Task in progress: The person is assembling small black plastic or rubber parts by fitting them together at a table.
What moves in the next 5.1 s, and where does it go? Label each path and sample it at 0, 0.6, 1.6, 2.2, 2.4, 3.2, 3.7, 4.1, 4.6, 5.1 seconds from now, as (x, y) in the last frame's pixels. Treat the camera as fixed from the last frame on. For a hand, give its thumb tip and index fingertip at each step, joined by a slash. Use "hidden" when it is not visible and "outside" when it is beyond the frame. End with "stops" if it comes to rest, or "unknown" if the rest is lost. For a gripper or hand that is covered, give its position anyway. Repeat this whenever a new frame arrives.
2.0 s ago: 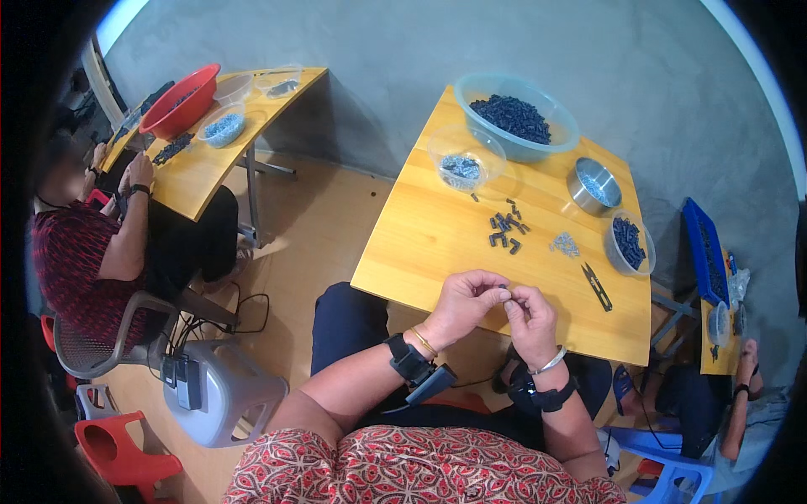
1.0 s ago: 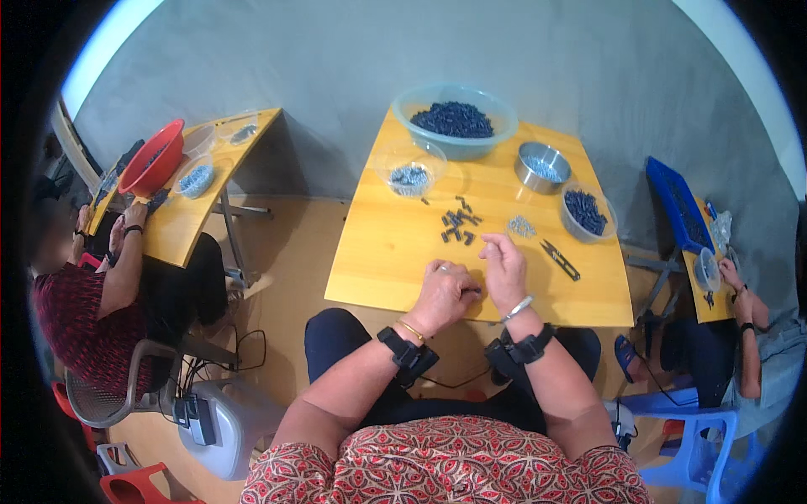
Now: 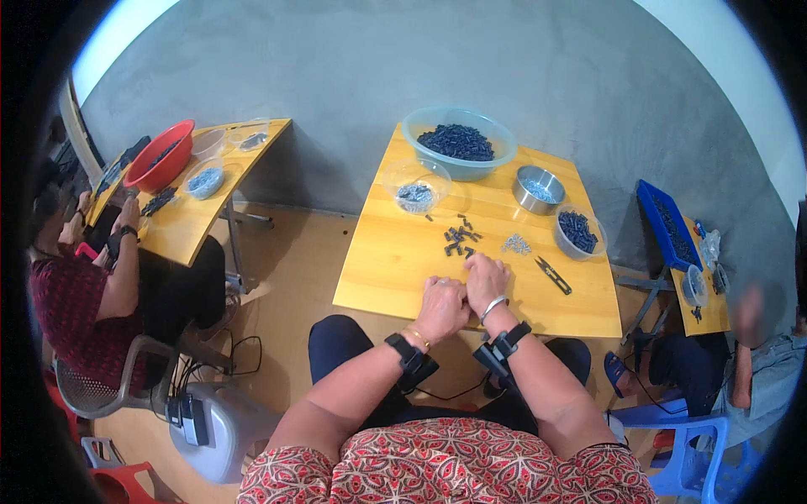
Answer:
black cylindrical plastic part: hidden (473, 277) (487, 298) (483, 296) (485, 294) (489, 305) (484, 259) (481, 257) (477, 254) (492, 296)
left hand: (462, 307)/(459, 307) (471, 285)/(473, 294) (471, 302)/(482, 303) (471, 304)/(482, 303) (470, 302)/(481, 303) (478, 293)/(488, 295) (423, 242)/(432, 240) (415, 267)/(422, 266) (425, 274)/(431, 272) (475, 299)/(485, 301)
right hand: (472, 271)/(468, 269) (485, 296)/(489, 287) (498, 298)/(489, 292) (500, 295)/(492, 286) (495, 296)/(488, 287) (549, 263)/(546, 258) (523, 256)/(514, 256) (493, 258)/(488, 252) (482, 257)/(480, 252) (500, 300)/(500, 294)

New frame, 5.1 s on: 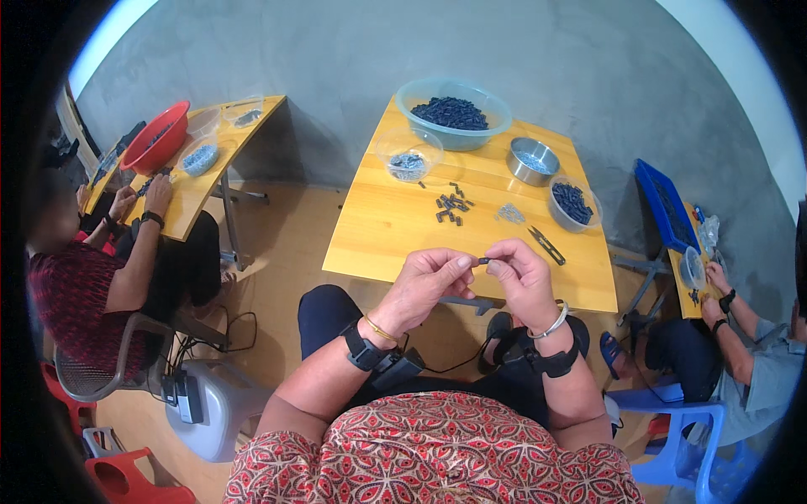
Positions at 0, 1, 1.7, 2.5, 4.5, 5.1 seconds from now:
black cylindrical plastic part: (480, 261) (488, 279) hidden hidden hidden hidden
black cylindrical plastic part: hidden hidden hidden (454, 208) (432, 252) (430, 249)
left hand: (463, 263)/(474, 267) (472, 286)/(478, 285) (420, 252)/(426, 255) (423, 251)/(429, 250) (429, 256)/(431, 257) (423, 251)/(428, 253)
right hand: (489, 265)/(489, 259) (501, 281)/(499, 273) (533, 196)/(531, 190) (460, 212)/(462, 212) (503, 217)/(503, 213) (498, 227)/(498, 220)

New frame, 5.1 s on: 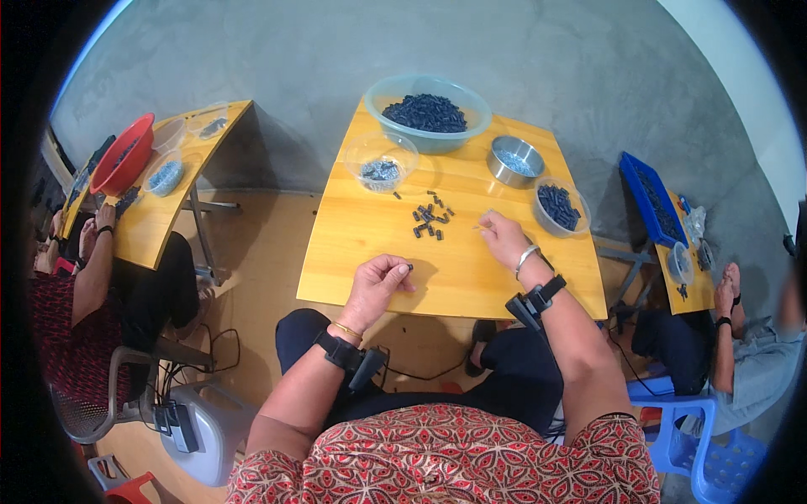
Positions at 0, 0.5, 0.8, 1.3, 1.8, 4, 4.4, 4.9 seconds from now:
black cylindrical plastic part: (410, 267) (412, 267) (419, 270) (462, 321) (450, 325) (466, 326) (453, 324) (413, 275)
tiny metal spring: hidden hidden (482, 253) (494, 312) (484, 326) hidden hidden hidden
left hand: (402, 270)/(408, 271) (406, 271)/(411, 272) (410, 272)/(417, 274) (442, 322)/(460, 323) (434, 334)/(450, 321) (456, 333)/(463, 329) (446, 326)/(452, 326) (409, 283)/(415, 281)
right hand: (481, 235)/(481, 227) (471, 231)/(473, 229) (485, 257)/(480, 252) (499, 315)/(495, 306) (487, 330)/(486, 321) (483, 336)/(484, 330) (469, 335)/(465, 328) (471, 233)/(469, 230)

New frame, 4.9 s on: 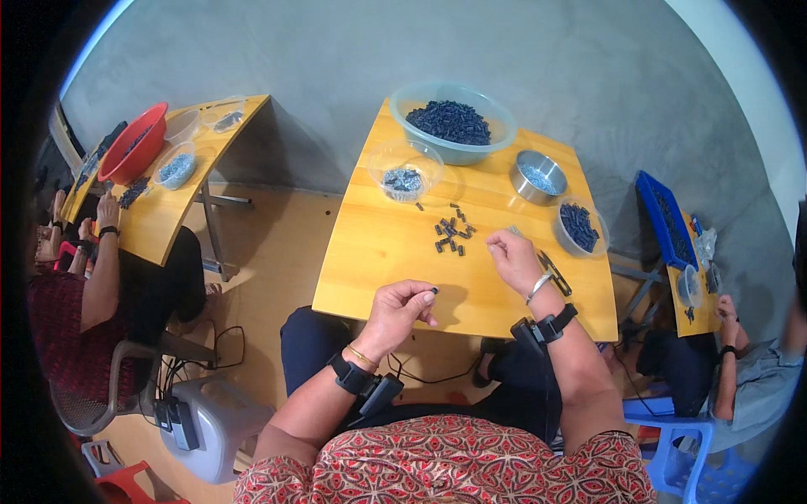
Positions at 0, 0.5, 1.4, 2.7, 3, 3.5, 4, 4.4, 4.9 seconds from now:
black cylindrical plastic part: (434, 291) (431, 291) (442, 297) (475, 362) (474, 372) (475, 349) (469, 344) (465, 326) (463, 306)
small black plastic insert: hidden (471, 234) (491, 292) (482, 364) (481, 374) hidden hidden hidden hidden
left hand: (429, 299)/(435, 297) (424, 298)/(431, 297) (431, 303)/(443, 300) (464, 364)/(474, 360) (463, 370)/(471, 370) (465, 349)/(470, 355) (458, 339)/(471, 339) (452, 326)/(471, 327) (455, 308)/(460, 309)
right hand: (492, 249)/(490, 246) (476, 241)/(473, 233) (488, 294)/(491, 293) (489, 365)/(489, 359) (482, 375)/(488, 375) (482, 353)/(484, 351) (483, 353)/(489, 350) (478, 339)/(483, 337) (466, 313)/(470, 310)

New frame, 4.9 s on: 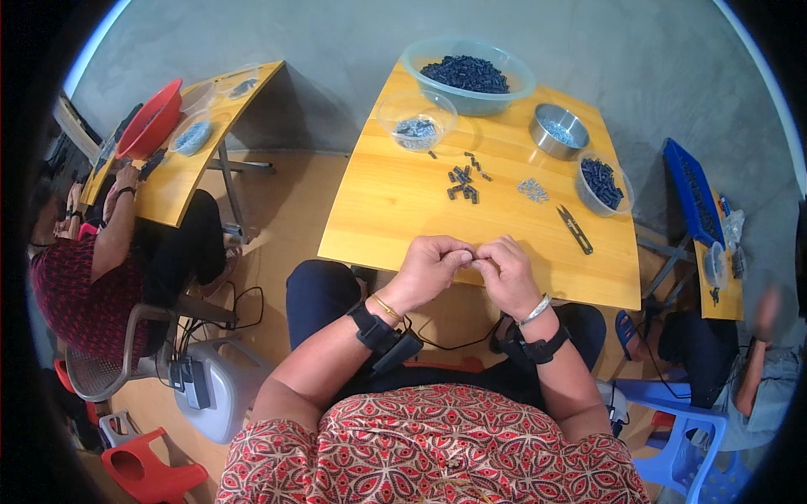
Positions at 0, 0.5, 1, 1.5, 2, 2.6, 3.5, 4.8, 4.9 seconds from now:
black cylindrical plastic part: (474, 256) (482, 258) hidden hidden hidden (465, 239) (480, 256) hidden hidden
left hand: (466, 258)/(471, 259) (471, 264)/(474, 256) (469, 269)/(466, 267) (466, 269)/(465, 271) (464, 267)/(462, 271) (451, 240)/(466, 239) (464, 261)/(473, 267) (433, 234)/(439, 233) (432, 236)/(439, 234)
right hand: (478, 264)/(482, 260) (488, 264)/(487, 262) (477, 221)/(471, 216) (477, 231)/(473, 238) (473, 233)/(472, 239) (478, 254)/(483, 240) (490, 255)/(490, 251) (488, 166)/(490, 166) (484, 166)/(487, 166)

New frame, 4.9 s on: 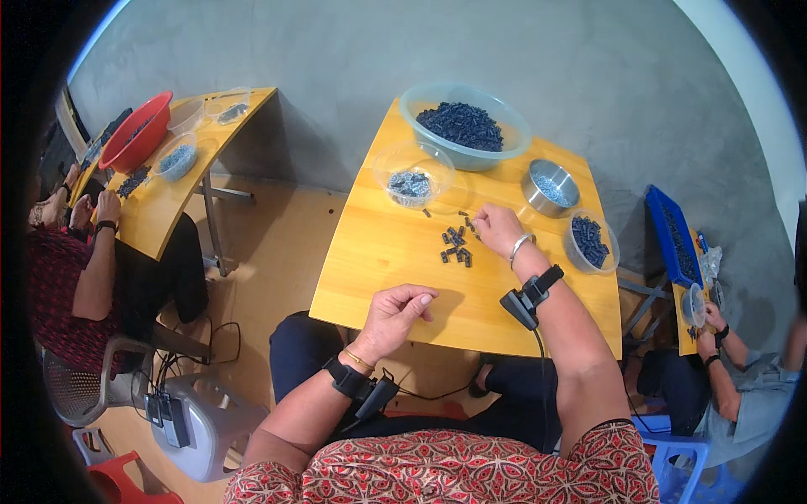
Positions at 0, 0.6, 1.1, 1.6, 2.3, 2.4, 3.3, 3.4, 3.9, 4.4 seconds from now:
black cylindrical plastic part: hidden (462, 232) (434, 293) (433, 299) (437, 305) (445, 310) hidden hidden hidden (445, 308)
left hand: (426, 301)/(433, 298) (428, 302)/(436, 298) (427, 295)/(434, 291) (428, 303)/(433, 305) (433, 308)/(436, 306) (437, 313)/(439, 309) (442, 319)/(442, 314) (442, 321)/(441, 316) (443, 326)/(444, 321) (439, 315)/(441, 312)
right hand: (476, 223)/(478, 223) (469, 235)/(464, 232) (438, 298)/(440, 293) (489, 235)/(490, 235) (500, 232)/(505, 231) (504, 232)/(510, 231) (510, 259)/(509, 254) (512, 252)/(511, 249) (505, 239)/(512, 238) (513, 258)/(515, 259)

